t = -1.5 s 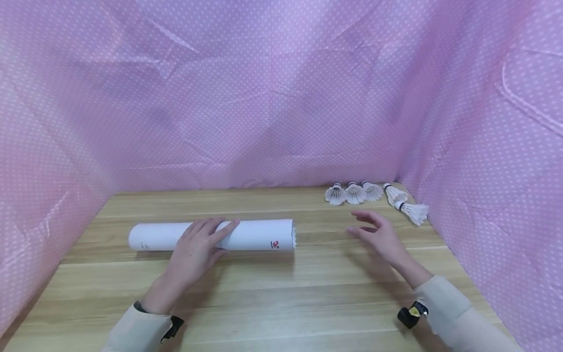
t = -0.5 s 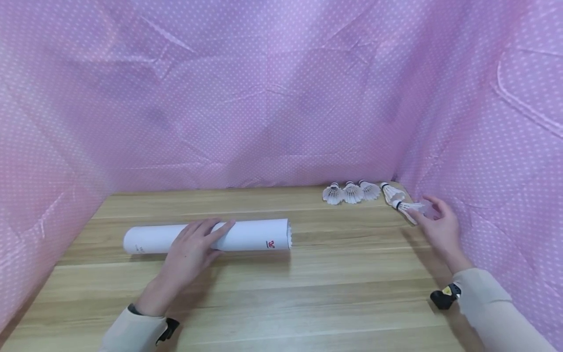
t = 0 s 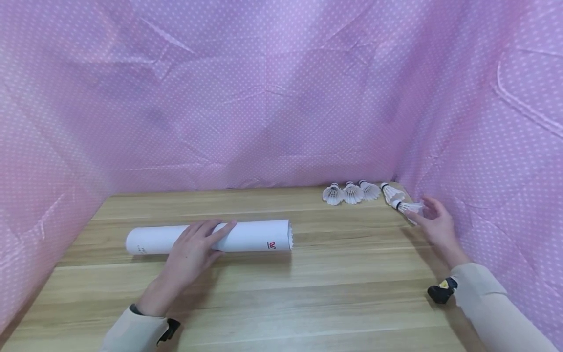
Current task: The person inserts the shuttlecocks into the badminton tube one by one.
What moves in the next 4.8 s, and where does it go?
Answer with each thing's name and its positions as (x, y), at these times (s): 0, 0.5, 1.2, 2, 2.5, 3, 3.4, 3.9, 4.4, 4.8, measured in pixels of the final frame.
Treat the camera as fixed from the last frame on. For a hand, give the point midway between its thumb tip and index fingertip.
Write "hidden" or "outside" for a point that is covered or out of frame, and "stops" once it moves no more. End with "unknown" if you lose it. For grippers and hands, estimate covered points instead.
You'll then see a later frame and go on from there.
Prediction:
white feather shuttlecock: (410, 209) (407, 209) (405, 209) (401, 216) (389, 221) (367, 225) (346, 227) (319, 231) (301, 236) (297, 236)
right hand: (417, 204) (414, 206) (413, 209) (412, 215) (402, 223) (379, 228) (359, 227) (332, 229) (311, 233) (303, 232)

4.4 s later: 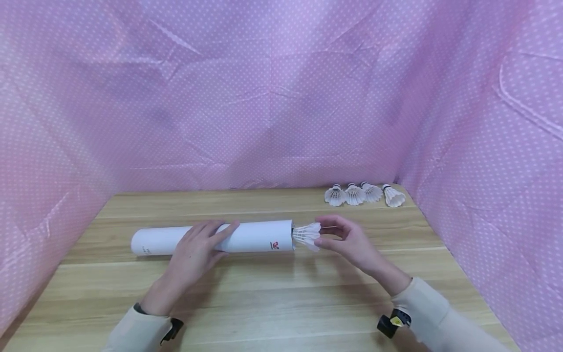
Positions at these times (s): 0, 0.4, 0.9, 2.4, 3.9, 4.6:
right hand: (314, 233) (306, 232) (302, 231) (299, 235) (303, 231) (354, 210)

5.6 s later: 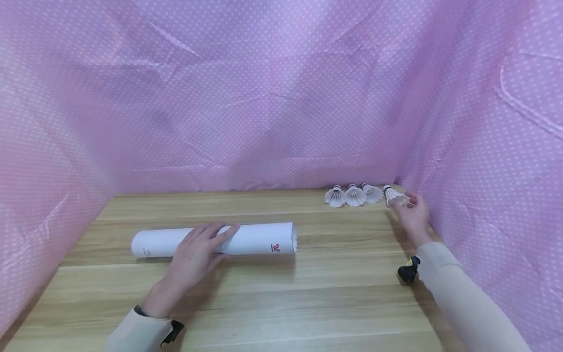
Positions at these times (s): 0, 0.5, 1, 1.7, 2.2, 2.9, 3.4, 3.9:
white feather shuttlecock: (394, 197) (393, 194) (393, 195) (395, 200) (393, 207) (363, 224) (337, 231) (314, 239)
right hand: (400, 198) (397, 196) (399, 197) (404, 201) (403, 212) (377, 229) (352, 233) (329, 239)

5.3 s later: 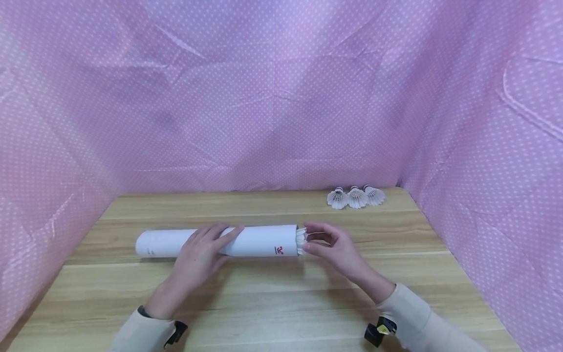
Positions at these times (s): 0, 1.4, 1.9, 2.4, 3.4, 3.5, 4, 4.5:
right hand: (302, 238) (298, 239) (297, 237) (309, 235) (373, 203) (377, 201) (382, 192) (380, 187)

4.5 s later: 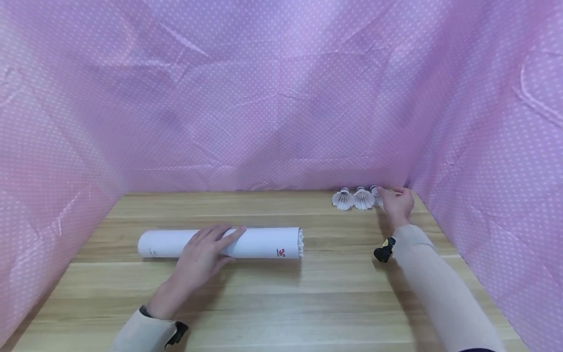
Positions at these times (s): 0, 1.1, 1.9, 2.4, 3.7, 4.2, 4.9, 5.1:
white plastic shuttlecock: (377, 196) (379, 197) (387, 200) (387, 200) (386, 215) (357, 227) (321, 242) (321, 242)
right hand: (387, 188) (387, 194) (393, 198) (393, 199) (395, 218) (366, 231) (322, 245) (323, 245)

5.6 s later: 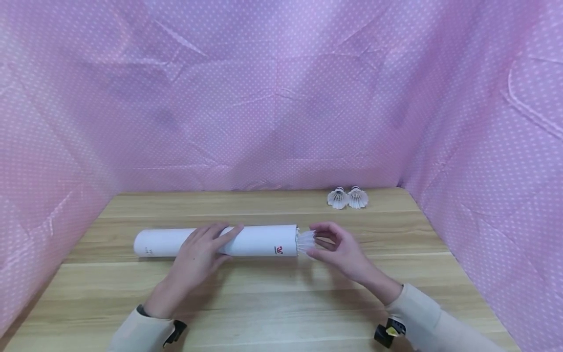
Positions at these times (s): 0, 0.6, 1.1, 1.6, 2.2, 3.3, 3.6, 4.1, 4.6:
right hand: (308, 243) (301, 238) (305, 239) (307, 238) (301, 238) stops

